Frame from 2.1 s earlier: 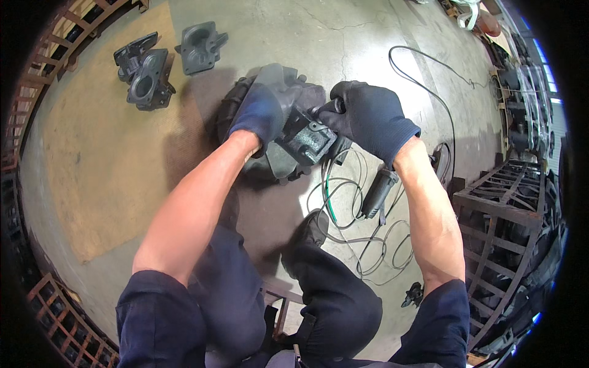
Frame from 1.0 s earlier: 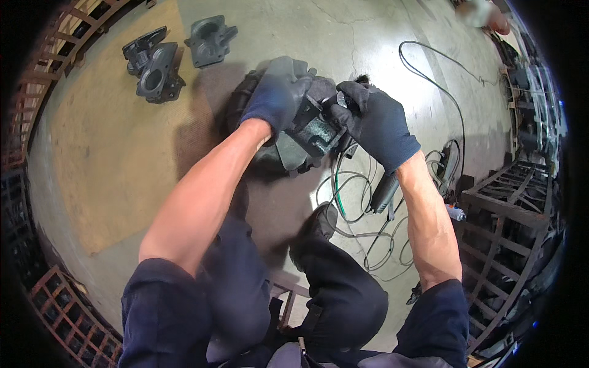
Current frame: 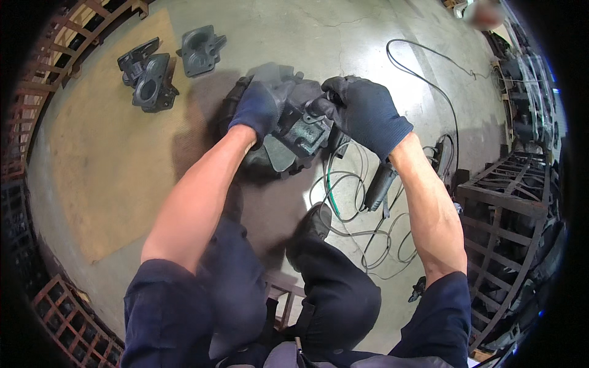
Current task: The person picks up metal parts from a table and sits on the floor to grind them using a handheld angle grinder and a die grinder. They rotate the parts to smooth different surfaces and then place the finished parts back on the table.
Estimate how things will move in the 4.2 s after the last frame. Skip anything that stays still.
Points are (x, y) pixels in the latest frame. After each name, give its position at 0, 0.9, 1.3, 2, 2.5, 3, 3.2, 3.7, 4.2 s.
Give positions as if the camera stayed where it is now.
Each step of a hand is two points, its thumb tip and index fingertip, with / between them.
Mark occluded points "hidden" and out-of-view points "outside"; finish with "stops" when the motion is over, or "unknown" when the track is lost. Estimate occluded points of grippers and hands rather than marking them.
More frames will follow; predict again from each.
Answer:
black flanged metal casting: (296, 127) (287, 121) (284, 121) (281, 208) hidden hidden hidden hidden hidden
short metal cylinder plug gauge: (329, 98) (393, 53) (370, 138) (357, 146) stops
left hand: (293, 87)/(283, 93) (273, 92)/(273, 89) (280, 98)/(287, 98) (286, 153)/(281, 152) unknown
right hand: (325, 102)/(333, 96) (412, 55)/(405, 60) (378, 140)/(370, 144) (360, 213)/(341, 217) unknown

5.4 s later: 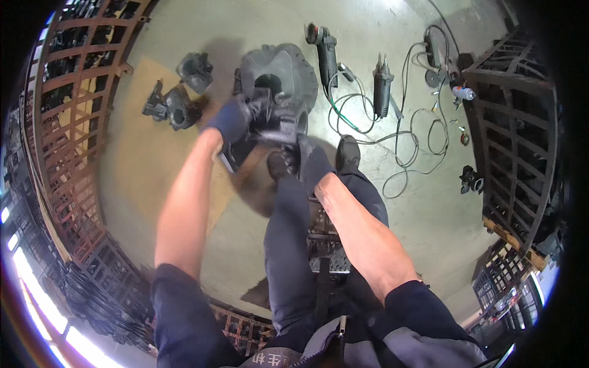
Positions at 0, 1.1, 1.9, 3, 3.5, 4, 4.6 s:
black flanged metal casting: (269, 124) (261, 93) (265, 85) stops
straight electric die grinder: (382, 88) (382, 88) (385, 85) (337, 134) (330, 127) (325, 126) (324, 125)
left hand: (262, 109)/(255, 110) (255, 60)/(245, 55) (349, 144)/(348, 138) (364, 164)/(365, 161) (357, 147)/(361, 140) (351, 148)/(357, 141) (348, 147)/(356, 143)
right hand: (299, 134)/(291, 144) (322, 102)/(321, 108) (374, 94)/(380, 95) (346, 124)/(335, 129) (331, 107)/(324, 118) (325, 105)/(320, 111) (323, 109)/(319, 112)

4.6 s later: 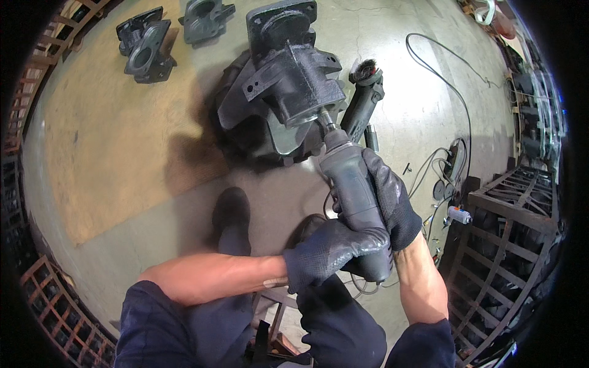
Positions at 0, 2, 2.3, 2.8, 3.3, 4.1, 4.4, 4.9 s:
left hand: (374, 243)/(380, 239) (390, 229)/(393, 236) (392, 230)/(396, 232) (390, 227)/(394, 232) (384, 233)/(389, 235) (378, 235)/(383, 237) (375, 241)/(381, 235) (377, 253)/(377, 251)
right hand: (365, 162)/(346, 164) (364, 158)/(348, 165) (360, 171)/(353, 157) (366, 149)/(346, 171) (360, 150)/(342, 172) (373, 151)/(349, 175) (367, 146)/(342, 176) (375, 175)/(347, 185)

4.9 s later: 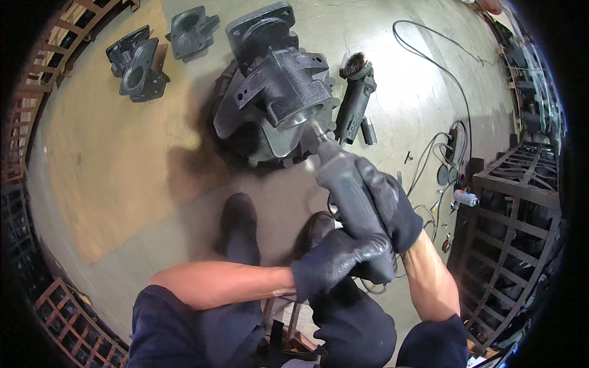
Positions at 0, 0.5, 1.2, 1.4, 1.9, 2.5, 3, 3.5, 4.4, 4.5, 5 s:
black flanged metal casting: (281, 74) (281, 74) (274, 67) (260, 64) (270, 95) (265, 101) (266, 110) (287, 131) hidden hidden hidden
straight electric die grinder: (350, 193) (382, 202) (393, 155) (390, 155) (392, 155) (397, 146) (397, 146) (397, 146) hidden hidden hidden
left hand: (381, 246)/(382, 244) (378, 255)/(372, 255) (282, 112)/(281, 66) (259, 81)/(267, 50) (264, 76)/(258, 72) (175, 86)/(183, 94) (116, 186)/(121, 187) outside unknown
right hand: (373, 169)/(347, 181) (396, 204)/(376, 193) (389, 147)/(391, 151) (391, 146)/(396, 150) (397, 163)/(406, 159) (381, 149)/(379, 144) (295, 89)/(300, 64) (299, 108)/(306, 109) unknown

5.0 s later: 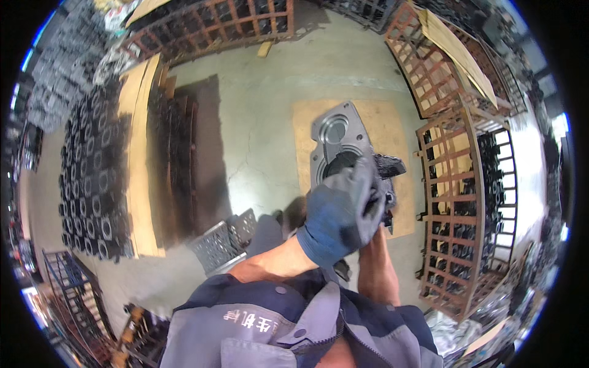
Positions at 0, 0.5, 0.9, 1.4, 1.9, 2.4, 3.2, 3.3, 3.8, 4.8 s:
black flanged metal casting: (350, 155) (278, 108) (235, 94) (157, 107) (136, 104) (135, 82) (131, 97) (131, 99) (132, 105) (128, 103)
left hand: (372, 194)/(367, 164) (289, 163)/(288, 126) (185, 139)/(170, 118) (132, 102)/(132, 107) (110, 114)/(114, 112) (121, 93)/(124, 93) (134, 91)/(134, 99) (138, 94)/(136, 102) (136, 101)/(139, 108) (139, 93)/(142, 100)
right hand: (357, 186)/(354, 173) (290, 156)/(282, 150) (212, 127)/(207, 126) (167, 112)/(164, 115) (148, 111)/(145, 113) (141, 76)/(139, 79) (126, 91)/(127, 89) (125, 93)/(126, 92) (126, 101)/(127, 100) (123, 97)/(127, 96)

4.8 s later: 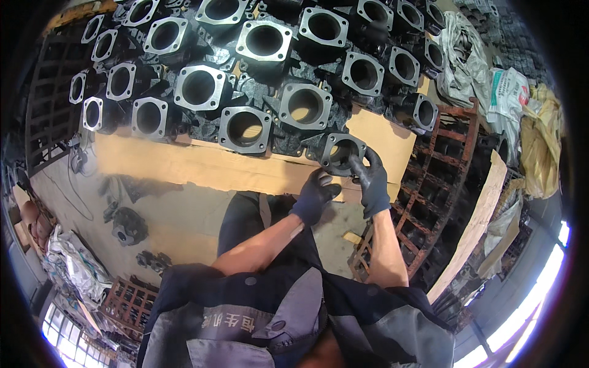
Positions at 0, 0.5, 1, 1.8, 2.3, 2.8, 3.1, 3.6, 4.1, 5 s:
black flanged metal casting: hidden hidden hidden (145, 258) (145, 258) (145, 258) (145, 258) (149, 259) (137, 258) (117, 235)
left hand: (337, 186)/(331, 170) (339, 176)/(341, 168) (205, 225)/(200, 218) (212, 296)/(215, 294) (192, 289)/(198, 287) (155, 274)/(160, 275) (138, 266)/(139, 269) (145, 253)/(147, 257) (140, 261)/(140, 260) (121, 240)/(119, 239)
right hand: (354, 156)/(360, 147) (347, 151)/(350, 146) (348, 166)/(361, 153) (185, 235)/(187, 226) (117, 202)/(119, 196) (110, 193)/(111, 184) (127, 177)/(129, 169) (143, 170)/(146, 163) (142, 168)/(145, 161) (111, 231)/(114, 228)

